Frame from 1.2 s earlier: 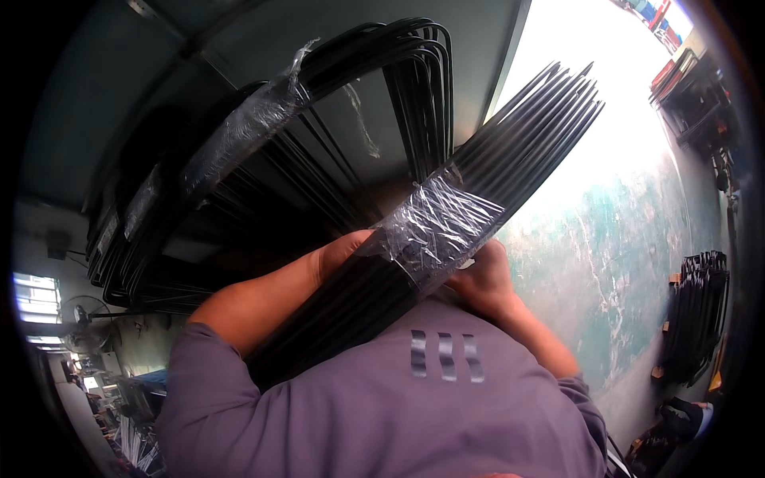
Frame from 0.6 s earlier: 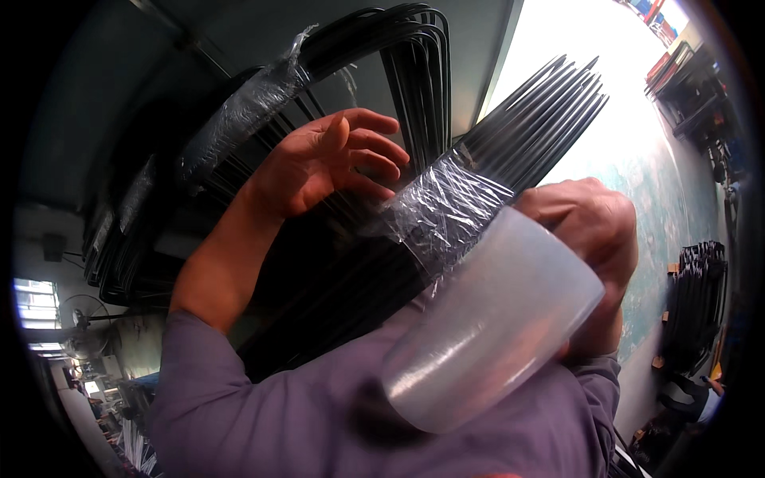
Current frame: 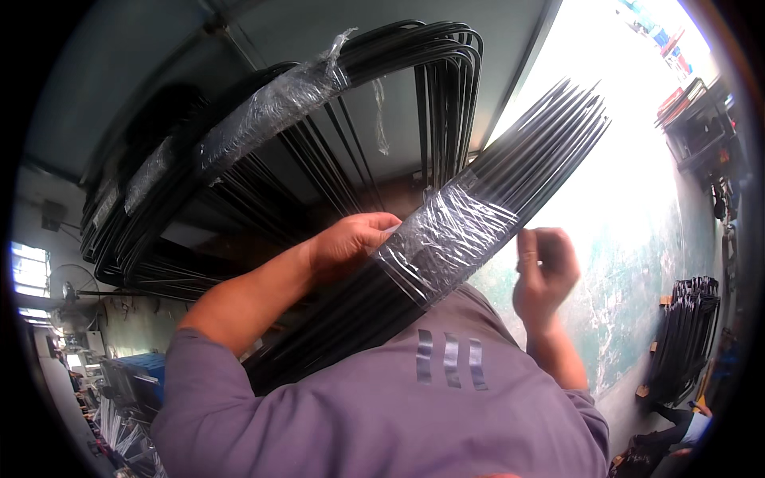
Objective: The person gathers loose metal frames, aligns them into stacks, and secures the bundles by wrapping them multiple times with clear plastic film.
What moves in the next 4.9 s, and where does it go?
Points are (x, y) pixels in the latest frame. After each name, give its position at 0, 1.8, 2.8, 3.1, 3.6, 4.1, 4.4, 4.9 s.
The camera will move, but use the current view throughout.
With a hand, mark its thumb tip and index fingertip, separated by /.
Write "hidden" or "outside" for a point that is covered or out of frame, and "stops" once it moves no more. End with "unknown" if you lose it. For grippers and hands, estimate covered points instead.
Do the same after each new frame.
roll of clear plastic film: hidden (535, 266) (534, 260) (534, 258) (489, 120) (589, 213) (629, 268) (458, 127)
left hand: (404, 231)/(417, 231) (466, 219)/(482, 226) (471, 199)/(479, 199) (478, 219)/(485, 222) (484, 89)/(500, 115) (484, 215)/(499, 221) (481, 174)/(493, 187) (454, 113)/(456, 124)
right hand: (522, 234)/(526, 235) (555, 275)/(563, 234) (530, 220)/(542, 205) (555, 267)/(562, 232) (501, 104)/(511, 77) (515, 225)/(517, 205) (651, 273)/(640, 212) (471, 103)/(485, 81)

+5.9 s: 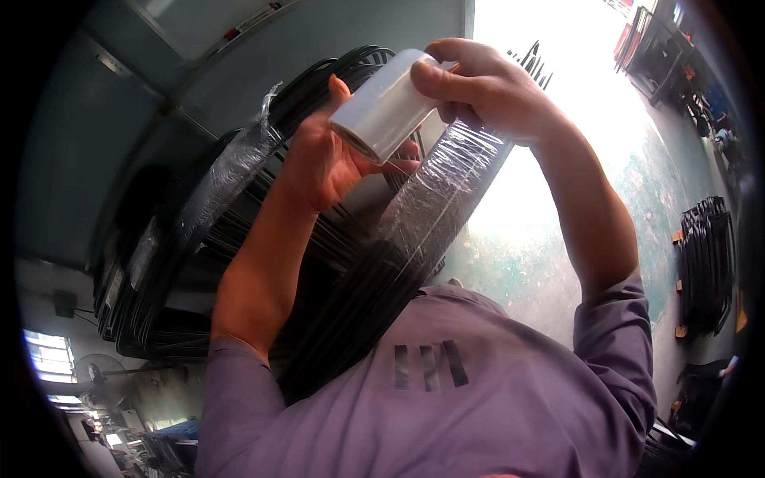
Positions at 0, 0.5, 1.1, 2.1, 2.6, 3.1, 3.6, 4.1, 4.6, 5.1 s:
roll of clear plastic film: (385, 105) (399, 142) (424, 216) (459, 284) (327, 216) (360, 226) (424, 296) (414, 306) (393, 318) (464, 273)
thick wrapped bundle of black frames: (436, 201) (436, 201) (436, 201) (436, 201) (436, 201) (436, 201) (436, 201) (384, 212) (352, 162) (292, 129)
left hand: (347, 85)/(399, 100) (414, 208)/(436, 206) (289, 130)/(362, 140) (379, 206)/(394, 206) (293, 202)/(333, 153) (364, 245)/(386, 222) (345, 264)/(358, 234) (353, 328)/(341, 241) (315, 238)/(301, 186) (250, 201)/(244, 156)
right hand: (421, 81)/(425, 71) (495, 187)/(505, 174) (466, 235)/(438, 135) (480, 314)/(470, 241) (306, 147)/(355, 171) (442, 222)/(446, 189) (409, 271)/(396, 252) (390, 297)/(356, 265) (391, 305)/(368, 305) (473, 257)/(456, 248)

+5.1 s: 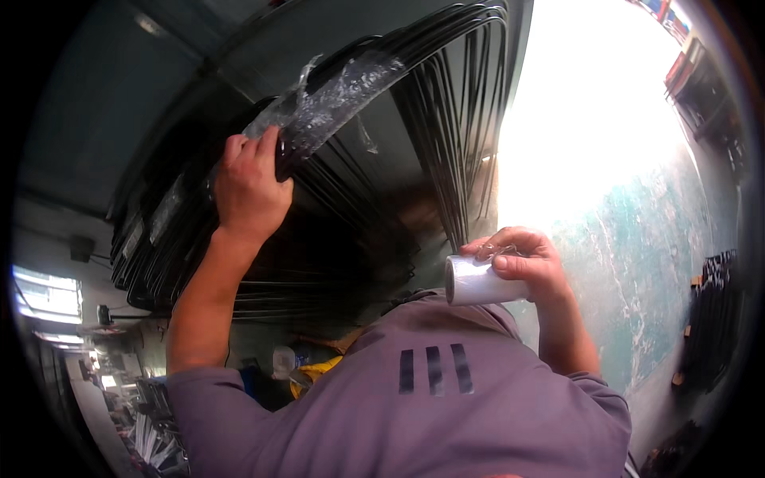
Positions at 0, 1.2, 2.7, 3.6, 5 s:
roll of clear plastic film: (484, 280) (688, 191) hidden hidden (733, 226)
thick wrapped bundle of black frames: (323, 110) (450, 217) stops
left hand: (274, 178)/(271, 132) (664, 166)/(665, 175) unknown
right hand: (496, 265)/(480, 253) (706, 199)/(710, 185) unknown

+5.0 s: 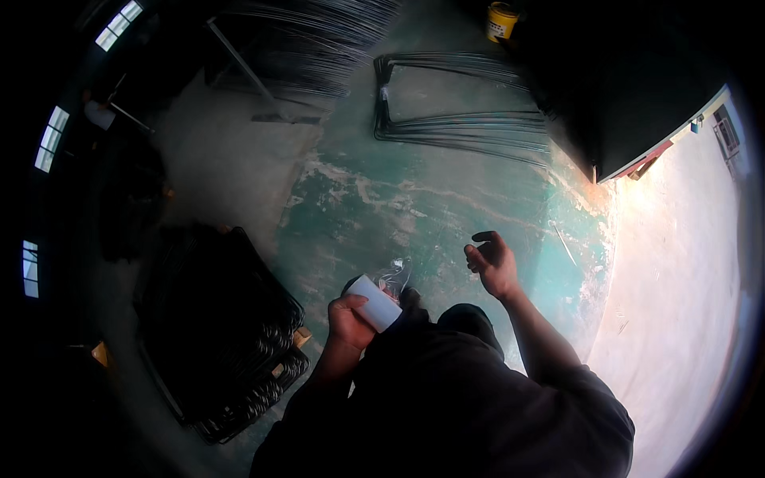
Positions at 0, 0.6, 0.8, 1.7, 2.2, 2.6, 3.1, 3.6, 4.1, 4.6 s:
roll of clear plastic film: (374, 304) (361, 138) (341, 108) (317, 122) (318, 120) (324, 116) (382, 82) (426, 33) (468, 13) outside
thin wrapped bundle of black frames: (385, 96) (385, 96) (385, 96) (384, 99) (385, 100) (385, 88) (402, 47) (431, 42) outside outside
left hand: (360, 301)/(371, 280) (352, 130)/(360, 134) (336, 103)/(341, 107) (314, 118)/(317, 126) (314, 116)/(320, 124) (326, 113)/(329, 120) (381, 77)/(388, 84) (426, 29)/(430, 32) (465, 6)/(474, 14) outside
right hand: (467, 250)/(475, 244) (446, 132)/(457, 130) (414, 106)/(429, 102) (377, 129)/(392, 127) (380, 134)/(384, 137) (377, 118)/(379, 120) (400, 78)/(401, 82) (453, 80)/(455, 85) (532, 27)/(527, 31) (611, 19)/(610, 19)

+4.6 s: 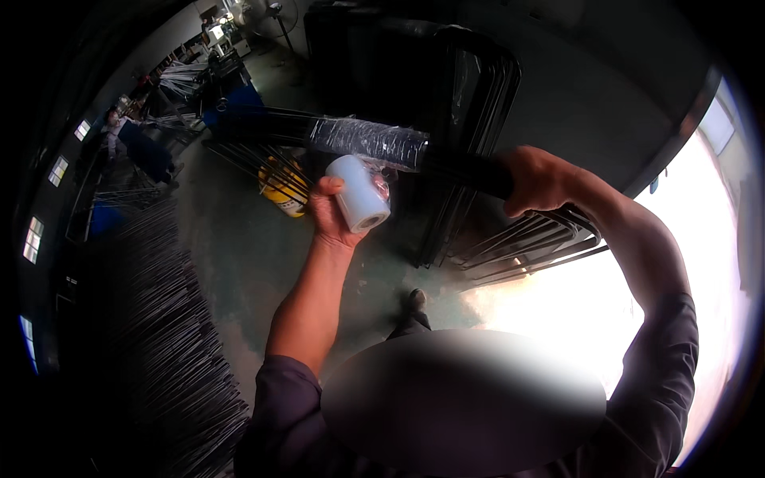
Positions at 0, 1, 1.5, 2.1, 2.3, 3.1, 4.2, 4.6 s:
roll of clear plastic film: (357, 192) (447, 74) (399, 69) (399, 76) (400, 69) (437, 112) outside outside
thin wrapped bundle of black frames: (371, 141) (452, 48) (437, 39) (444, 44) (448, 39) (458, 47) hidden hidden
left hand: (337, 179)/(362, 161) (444, 57)/(450, 59) (385, 58)/(399, 53) (378, 68)/(394, 58) (380, 60)/(396, 47) (432, 94)/(438, 94) outside outside
right hand: (515, 207)/(501, 186) (556, 98)/(553, 76) (537, 101)/(552, 87) (561, 104)/(562, 98) (577, 108)/(574, 100) (560, 103)/(557, 89) outside outside

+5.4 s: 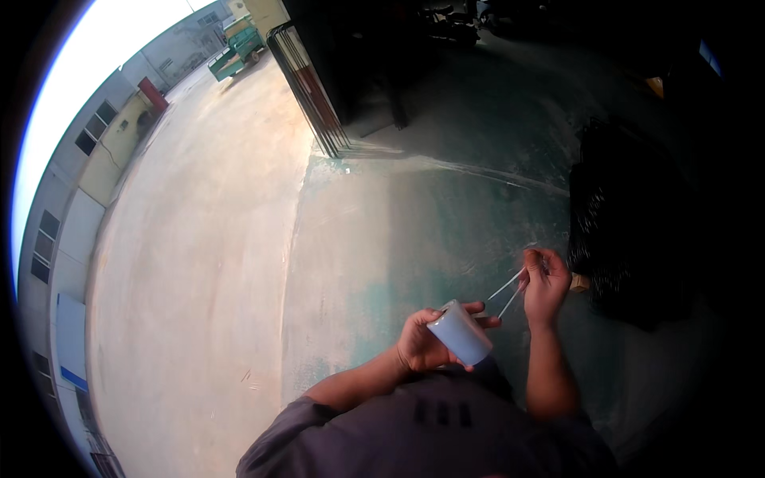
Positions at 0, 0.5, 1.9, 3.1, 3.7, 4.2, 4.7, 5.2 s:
roll of clear plastic film: (460, 333) (379, 150) (321, 49) (319, 38) (322, 33) (325, 42) (320, 37) (322, 24)
stack of loose black metal frames: (305, 86) (305, 86) (305, 86) (297, 61) (309, 52) (308, 46) (307, 40) (309, 24)
left hand: (436, 313)/(480, 310) (359, 140)/(385, 131) (312, 50)/(320, 47) (311, 41)/(316, 36) (310, 36)/(318, 31) (316, 43)/(323, 40) (314, 37)/(319, 33) (313, 27)/(321, 24)
right hand: (526, 256)/(524, 258) (400, 94)/(400, 97) (327, 8)/(329, 7) (320, 28)/(323, 34) (320, 30)/(319, 34) (322, 34)/(320, 38) (315, 28)/(315, 31) (316, 8)/(317, 10)

